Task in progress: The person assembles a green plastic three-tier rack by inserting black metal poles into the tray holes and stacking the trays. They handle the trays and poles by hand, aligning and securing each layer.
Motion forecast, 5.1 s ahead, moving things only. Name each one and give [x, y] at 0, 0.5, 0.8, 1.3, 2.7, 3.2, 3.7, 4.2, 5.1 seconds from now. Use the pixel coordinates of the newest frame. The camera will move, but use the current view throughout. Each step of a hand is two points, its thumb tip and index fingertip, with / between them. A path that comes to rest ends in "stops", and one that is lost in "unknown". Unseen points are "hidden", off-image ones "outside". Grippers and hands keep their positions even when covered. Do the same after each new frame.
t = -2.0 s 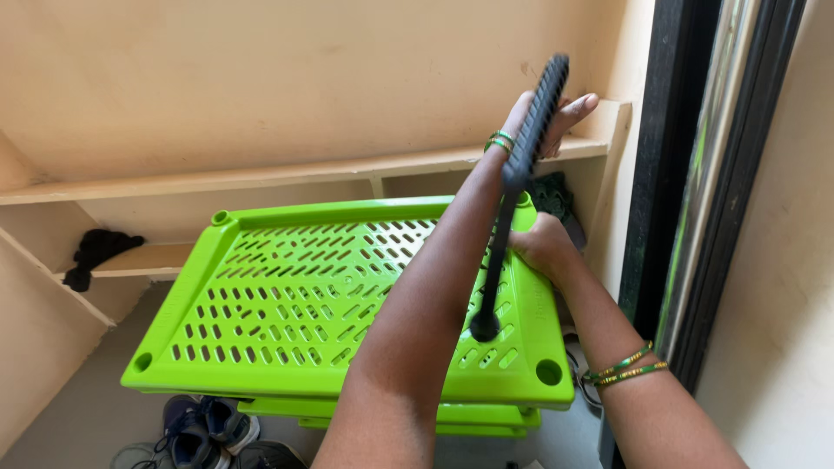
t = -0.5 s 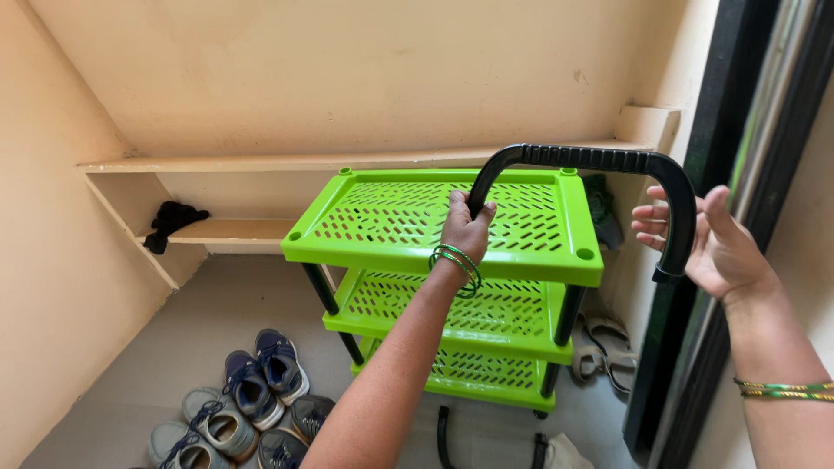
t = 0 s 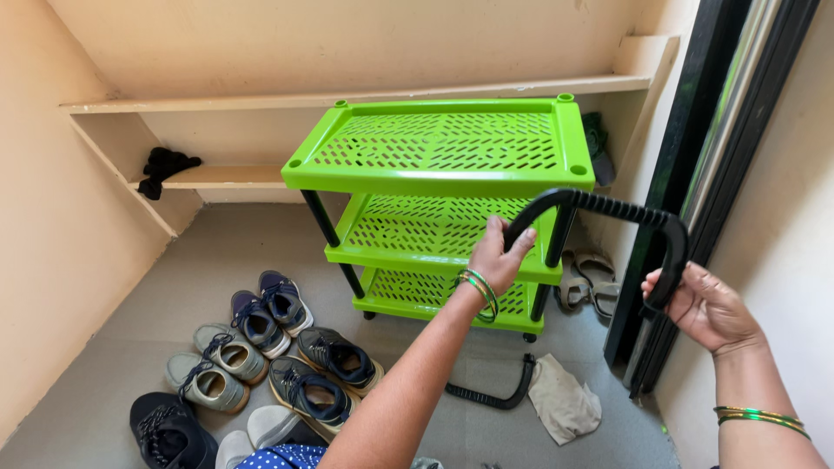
black U-shaped handle with ribbed grip: [612, 207] [532, 331] [500, 348] [483, 360] [524, 378] stops
left hand: [530, 234]/[508, 235] [482, 357]/[470, 365] [455, 367]/[450, 365] [439, 377]/[436, 372] [458, 325]/[437, 307] [487, 269]/[477, 233] [483, 216]/[477, 169] [462, 200]/[473, 170] [541, 185]/[551, 157]
right hand: [692, 265]/[663, 269] [587, 365]/[583, 368] [558, 387]/[553, 382] [526, 399]/[531, 392] [583, 295]/[596, 290] [580, 239]/[589, 216] [570, 213]/[575, 194] [563, 211]/[570, 193] [552, 212]/[555, 200]

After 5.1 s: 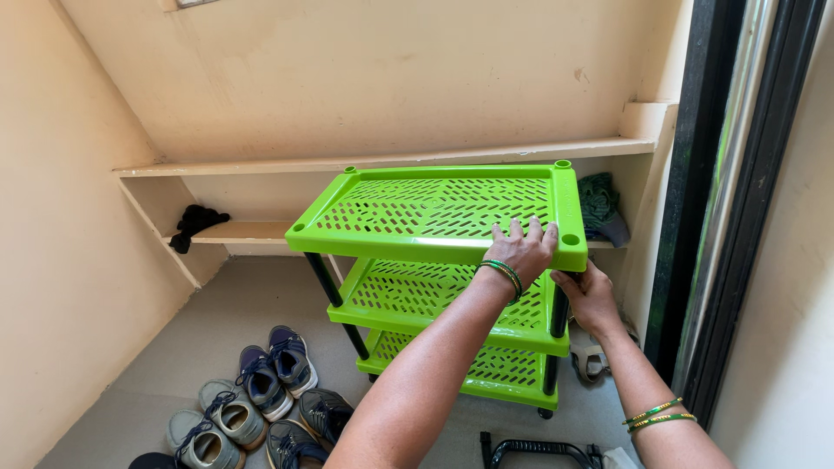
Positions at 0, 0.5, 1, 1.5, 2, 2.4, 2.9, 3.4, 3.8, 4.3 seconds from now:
left hand: [543, 248]/[552, 219] [540, 248]/[550, 217] [542, 249]/[548, 218] [398, 221]/[359, 194] [315, 259]/[336, 247] [334, 283]/[344, 266] [348, 279]/[364, 274] [347, 276]/[366, 278] [340, 274]/[354, 270] [346, 273]/[352, 270]
right hand: [556, 273]/[560, 261] [555, 273]/[558, 260] [555, 274]/[558, 263] [564, 274]/[569, 261] [614, 267]/[636, 264] [454, 307]/[459, 312] [369, 275]/[358, 234] [381, 270]/[362, 233] [377, 275]/[359, 233] [384, 280]/[358, 232]

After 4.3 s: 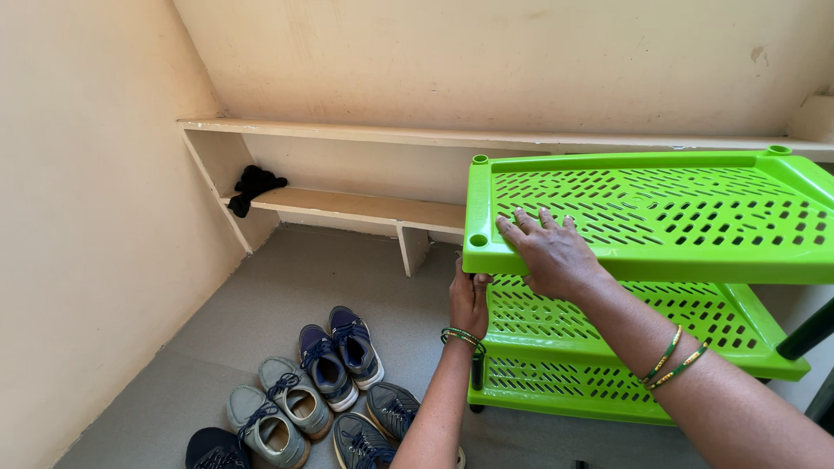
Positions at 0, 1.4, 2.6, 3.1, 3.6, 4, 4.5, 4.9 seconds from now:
green perforated plastic tray: [644, 207] [659, 188] [657, 202] [657, 202] [676, 213] [652, 229] [645, 248] [646, 221]
left hand: [482, 266]/[483, 262] [511, 259]/[507, 261] [470, 212]/[469, 195] [463, 200]/[483, 193] [472, 211]/[495, 215] [458, 212]/[464, 208] [684, 349]/[658, 239] [568, 315]/[605, 253]
right hand: [531, 280]/[503, 217] [562, 260]/[517, 203] [520, 228]/[522, 191] [491, 190]/[507, 156] [475, 207]/[497, 186] [543, 181]/[547, 157] outside outside

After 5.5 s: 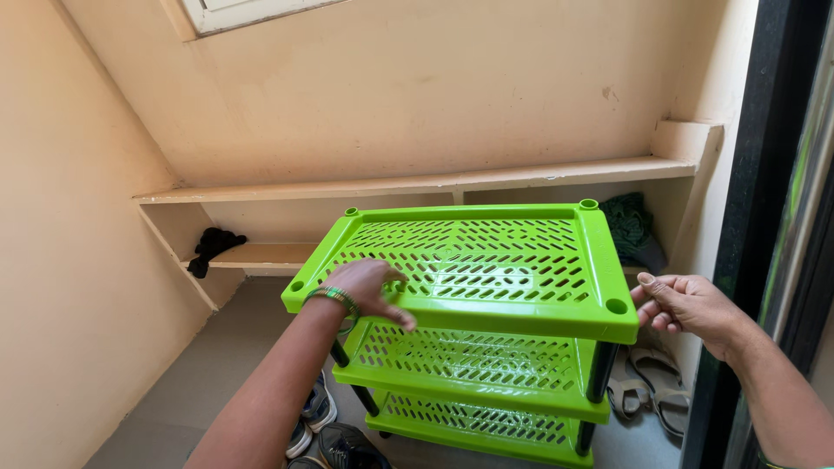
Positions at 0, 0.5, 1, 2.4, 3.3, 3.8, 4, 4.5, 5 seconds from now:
green perforated plastic tray: [456, 263] [456, 263] [444, 266] [450, 276] [473, 252] stops
left hand: [402, 334]/[400, 284] [607, 208]/[570, 193] [615, 224]/[582, 214] [629, 226]/[620, 213] [599, 341]/[612, 285] [598, 337]/[634, 272] [601, 339]/[637, 271] [596, 327]/[639, 264] [637, 346]/[672, 300]
right hand: [645, 278]/[637, 298] [616, 286]/[611, 279] [606, 282]/[616, 265] [586, 287]/[599, 250] [607, 362]/[587, 336] [589, 327]/[587, 321] [594, 325]/[596, 324] [599, 320]/[602, 319] [601, 322]/[617, 293]

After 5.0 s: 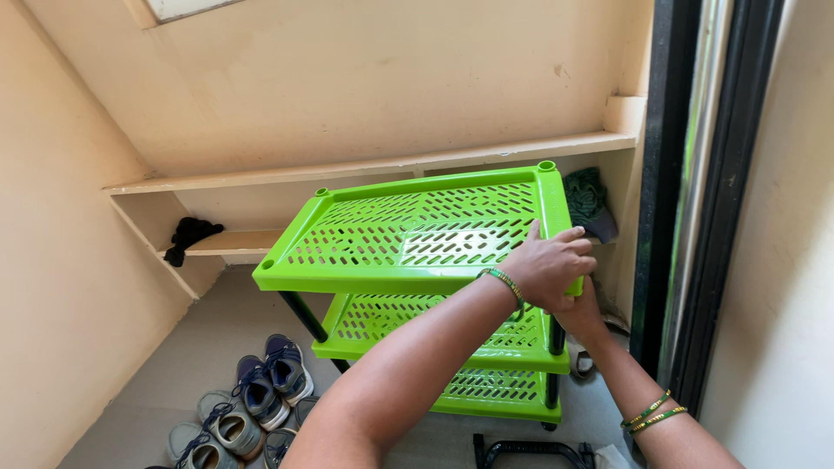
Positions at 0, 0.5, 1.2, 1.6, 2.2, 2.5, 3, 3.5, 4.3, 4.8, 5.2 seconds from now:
green perforated plastic tray: [417, 229] [413, 227] [413, 231] [412, 233] [420, 228] [415, 227] [417, 226] [416, 218] [358, 225] [273, 246] [192, 306]
left hand: [564, 307]/[592, 265] [554, 309]/[578, 283] [565, 277]/[574, 264] [572, 297]/[600, 268] [382, 267]/[366, 269] [384, 263]/[381, 261] [388, 249]/[378, 248] [391, 251]/[375, 246] [322, 271]/[312, 259] [228, 302]/[221, 288] [139, 372]/[138, 358]
right hand: [541, 291]/[555, 264] [538, 297]/[555, 263] [539, 289]/[549, 290] [543, 318]/[542, 293] [580, 243]/[564, 238] [580, 240]/[565, 234] [583, 238]/[568, 231] [575, 243]/[558, 225] [509, 257]/[496, 233] [427, 291]/[419, 265] [334, 338]/[333, 302]

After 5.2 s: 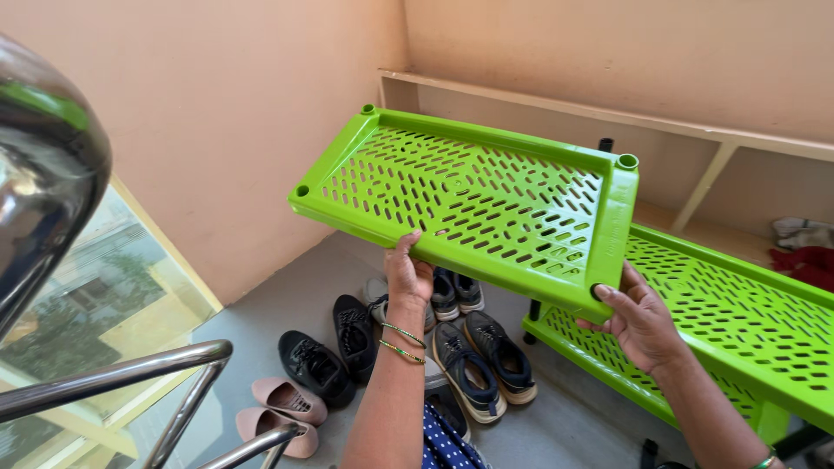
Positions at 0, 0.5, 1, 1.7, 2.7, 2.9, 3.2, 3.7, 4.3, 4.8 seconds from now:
green perforated plastic tray: [460, 198] [393, 230] [394, 262] [404, 271] [406, 284] [406, 284] [406, 283] [412, 303] stops
left hand: [415, 235]/[410, 222] [352, 270]/[350, 251] [359, 304]/[359, 291] [377, 310]/[381, 309] [388, 322]/[386, 326] [389, 321]/[386, 326] [389, 320]/[384, 325] [383, 321]/[362, 333] [414, 244]/[385, 245] [546, 230]/[509, 217]
right hand: [603, 291]/[603, 254] [490, 318]/[507, 288] [471, 344]/[486, 324] [475, 339]/[486, 324] [476, 344]/[488, 333] [476, 343]/[486, 334] [476, 342]/[484, 336] [497, 330]/[512, 319] [568, 295]/[575, 275] [712, 307]/[710, 287]

